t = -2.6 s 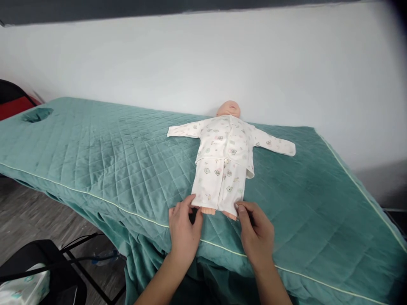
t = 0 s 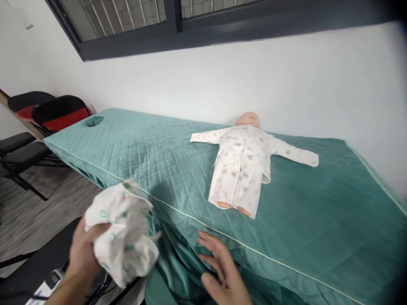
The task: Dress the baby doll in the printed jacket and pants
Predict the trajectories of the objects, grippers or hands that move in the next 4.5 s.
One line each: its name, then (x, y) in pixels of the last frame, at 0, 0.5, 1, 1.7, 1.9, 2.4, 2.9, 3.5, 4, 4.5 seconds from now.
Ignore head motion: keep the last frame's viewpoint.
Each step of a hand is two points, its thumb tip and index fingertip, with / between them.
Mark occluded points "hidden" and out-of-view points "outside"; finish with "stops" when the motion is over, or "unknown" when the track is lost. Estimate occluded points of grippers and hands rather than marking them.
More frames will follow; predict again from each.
white garment with teal prints: (122, 232) (261, 234) (354, 204) (359, 217) stops
left hand: (107, 221)/(105, 209) (247, 239)/(242, 205) (211, 172)/(213, 169) (246, 128)/(251, 127) (246, 130)/(250, 128) (246, 130)/(251, 128) (246, 130)/(251, 127) (245, 130)/(252, 128) (250, 133)/(254, 133) (249, 135)/(249, 136)

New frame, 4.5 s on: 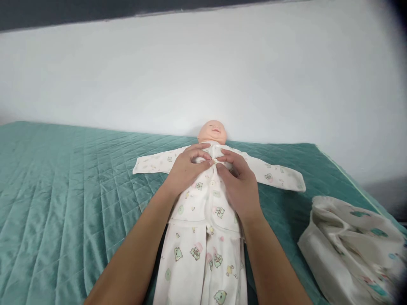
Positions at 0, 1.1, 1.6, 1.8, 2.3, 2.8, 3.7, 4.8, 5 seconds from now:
white printed baby jacket: (210, 185) (210, 184) (209, 191) (209, 191) (208, 189) (208, 191) (234, 176) (243, 185) (246, 180)
left hand: (211, 160)/(212, 162) (212, 160)/(216, 161) (211, 181)/(212, 184) (211, 186)/(210, 186) (208, 184)/(209, 186) (210, 186)/(221, 183) (176, 156)/(177, 160) (174, 161)/(180, 149) (165, 158)/(171, 150)
right hand: (220, 164)/(218, 161) (225, 160)/(222, 165) (221, 183)/(218, 184) (219, 187)/(218, 185) (216, 188)/(214, 190) (212, 188)/(215, 188) (233, 180)/(236, 172) (247, 154)/(244, 152) (260, 153)/(256, 153)

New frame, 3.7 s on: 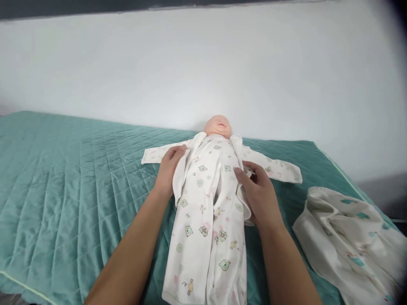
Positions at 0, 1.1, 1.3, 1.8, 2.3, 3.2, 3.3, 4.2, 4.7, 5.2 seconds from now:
baby doll: (213, 172) (213, 172) (213, 172) (213, 172) (213, 173) (233, 170) (231, 171) (221, 171) (219, 175) (205, 165)
white printed baby jacket: (240, 165) (247, 175) (251, 171) (253, 179) (179, 177) (191, 172) (190, 174) (184, 177) (253, 173) (253, 183)
left hand: (186, 146)/(186, 151) (182, 153)/(187, 142) (173, 150)/(178, 142) (177, 156)/(179, 141) (177, 156)/(178, 142) (163, 155)/(170, 146) (164, 156)/(167, 144) (177, 154)/(176, 144) (230, 152)/(234, 148) (252, 161)/(250, 156)
right hand: (238, 170)/(241, 164) (250, 148)/(247, 146) (262, 147)/(259, 147) (247, 162)/(245, 150) (186, 151)/(183, 146) (200, 140)/(199, 137) (198, 141)/(198, 137) (249, 154)/(248, 147) (265, 156)/(261, 153) (262, 155)/(256, 155)

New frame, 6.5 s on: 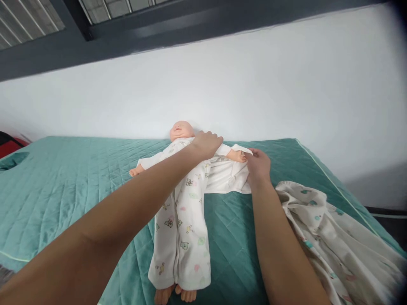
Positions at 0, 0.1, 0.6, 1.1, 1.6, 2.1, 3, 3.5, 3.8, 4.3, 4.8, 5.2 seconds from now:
baby doll: (181, 159) (181, 160) (187, 173) (185, 167) (180, 170) (181, 171) (176, 180) (176, 180) (176, 180) (178, 176) stops
white printed baby pants: (181, 222) (181, 222) (181, 216) (176, 210) (173, 218) (176, 227) (176, 234) (177, 239) (177, 243) (180, 229) (179, 221) (179, 226)
left hand: (211, 147)/(216, 144) (214, 150)/(219, 146) (200, 149)/(201, 144) (181, 149)/(178, 150) (186, 154)/(181, 163) (173, 158)/(173, 170) (159, 174)/(165, 177) (154, 188)/(158, 200) (153, 204)/(156, 212) (169, 195)/(164, 190) (168, 188)/(165, 190) (166, 201)/(161, 207)
right hand: (246, 154)/(247, 150) (247, 154)/(250, 148) (207, 151)/(205, 146) (192, 158)/(197, 147) (184, 169)/(192, 157) (191, 176)/(202, 179) (194, 201)/(204, 212) (189, 206)/(201, 204) (192, 201)/(207, 211) (198, 190)/(205, 197) (196, 184)/(204, 188) (197, 195)/(199, 195)

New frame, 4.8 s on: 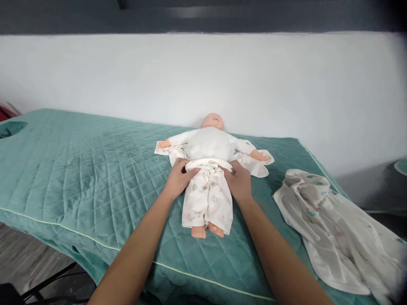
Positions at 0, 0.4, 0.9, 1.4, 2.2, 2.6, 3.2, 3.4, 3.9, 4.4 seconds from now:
white printed baby pants: (208, 195) (208, 199) (207, 202) (205, 208) (201, 210) (203, 242) hidden hidden hidden hidden
left hand: (198, 167)/(193, 169) (197, 178)/(190, 183) (196, 184)/(191, 188) (192, 199)/(189, 193) (195, 236)/(189, 218) (178, 251)/(173, 253) unknown
right hand: (222, 166)/(227, 171) (224, 175)/(225, 175) (221, 184)/(224, 189) (220, 204)/(220, 207) (205, 231)/(216, 215) (215, 258)/(224, 241) unknown

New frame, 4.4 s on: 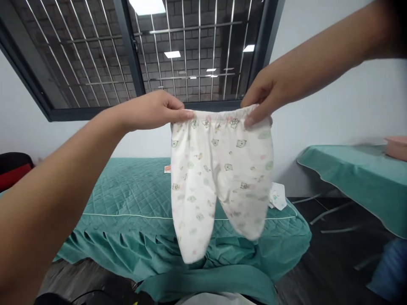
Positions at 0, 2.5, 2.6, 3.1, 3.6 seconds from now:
white printed baby jacket: (167, 168) (167, 168) (167, 168) (187, 163) (192, 164)
white printed baby pants: (220, 169) (178, 189) (178, 189) (178, 203) (186, 190)
left hand: (186, 108)/(176, 113) (156, 171)/(151, 170) (158, 170)/(155, 169) (182, 179)/(183, 178) (196, 163)/(196, 159)
right hand: (246, 109)/(254, 121) (164, 154)/(165, 156) (171, 157)/(174, 160) (204, 158)/(206, 159) (196, 158)/(192, 159)

